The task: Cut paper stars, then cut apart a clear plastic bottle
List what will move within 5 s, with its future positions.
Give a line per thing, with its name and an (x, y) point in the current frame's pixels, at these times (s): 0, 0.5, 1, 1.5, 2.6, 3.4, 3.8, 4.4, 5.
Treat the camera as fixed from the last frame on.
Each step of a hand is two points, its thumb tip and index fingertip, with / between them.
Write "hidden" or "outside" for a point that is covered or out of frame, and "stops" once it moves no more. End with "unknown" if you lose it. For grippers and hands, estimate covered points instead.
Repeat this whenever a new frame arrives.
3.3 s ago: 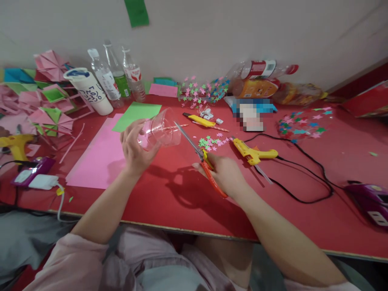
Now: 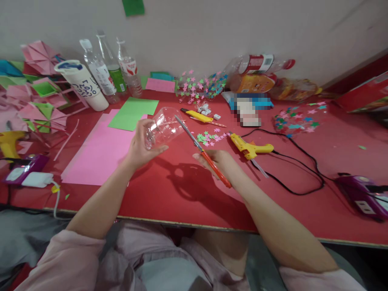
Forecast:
clear plastic bottle top section: (162, 129) (163, 130) (159, 128) (159, 129) (160, 131) (160, 133) (159, 132) (159, 135) (157, 136)
left hand: (166, 148)/(153, 122) (166, 149)/(156, 124) (164, 148)/(154, 127) (159, 149)/(154, 128) (157, 151)/(157, 131) (157, 152)/(159, 134) (154, 151)/(157, 133) (151, 140)/(161, 133) (144, 137)/(160, 133)

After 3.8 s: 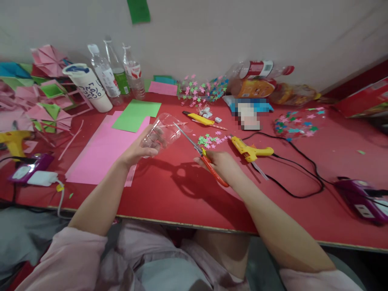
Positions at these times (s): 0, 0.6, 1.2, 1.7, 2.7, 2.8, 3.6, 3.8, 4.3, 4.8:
clear plastic bottle top section: (162, 133) (163, 137) (160, 138) (163, 141) (162, 136) (162, 136) (159, 136) (159, 138) (158, 139) (160, 145)
left hand: (157, 152)/(160, 135) (155, 142)/(164, 135) (149, 139)/(163, 135) (151, 140)/(169, 139) (160, 142)/(162, 128) (159, 139)/(162, 129) (157, 141)/(160, 129) (154, 142)/(162, 133) (151, 141)/(162, 134) (154, 146)/(166, 139)

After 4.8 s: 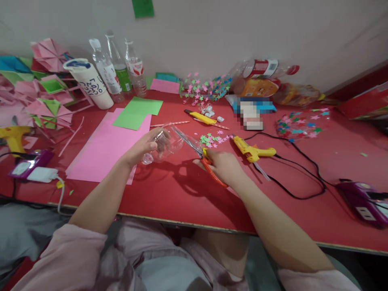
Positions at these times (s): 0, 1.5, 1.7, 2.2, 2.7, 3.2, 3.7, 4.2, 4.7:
clear plastic bottle top section: (162, 143) (169, 134) (167, 135) (162, 134) (168, 135) (168, 137) (162, 138) (163, 139) (159, 138)
left hand: (156, 144)/(168, 137) (165, 135)/(164, 133) (163, 132)/(162, 133) (152, 125)/(162, 133) (163, 137)/(161, 132) (160, 136)/(165, 134) (151, 120)/(164, 138) (158, 125)/(165, 138) (147, 120)/(168, 136)

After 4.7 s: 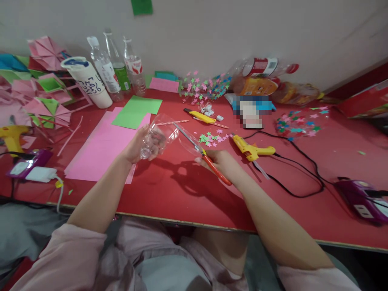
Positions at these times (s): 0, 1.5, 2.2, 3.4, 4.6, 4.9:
clear plastic bottle top section: (158, 137) (165, 131) (166, 134) (159, 143) (160, 151) (169, 161)
left hand: (147, 119)/(168, 135) (163, 135)/(164, 126) (162, 138)/(166, 128) (149, 137)/(168, 137) (149, 138)/(170, 147) (162, 152)/(177, 160)

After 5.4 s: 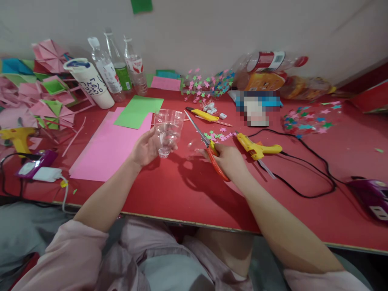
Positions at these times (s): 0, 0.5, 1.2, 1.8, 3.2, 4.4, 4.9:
left hand: (156, 123)/(174, 124) (158, 129)/(170, 123) (176, 147)/(165, 118) (180, 148)/(162, 120) (177, 146)/(158, 120) (173, 151)/(164, 120) (171, 151)/(164, 120)
right hand: (199, 147)/(217, 157) (196, 148)/(214, 157) (199, 149)/(211, 153) (200, 149)/(212, 150) (205, 151)/(214, 152) stops

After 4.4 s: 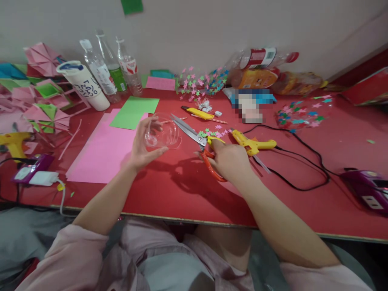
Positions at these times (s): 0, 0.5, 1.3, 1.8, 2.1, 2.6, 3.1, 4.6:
left hand: (168, 150)/(158, 119) (166, 150)/(157, 119) (167, 156)/(165, 124) (157, 141)/(159, 122) (150, 130)/(161, 125) (156, 132)/(160, 124) (171, 140)/(149, 120) (172, 143)/(156, 122)

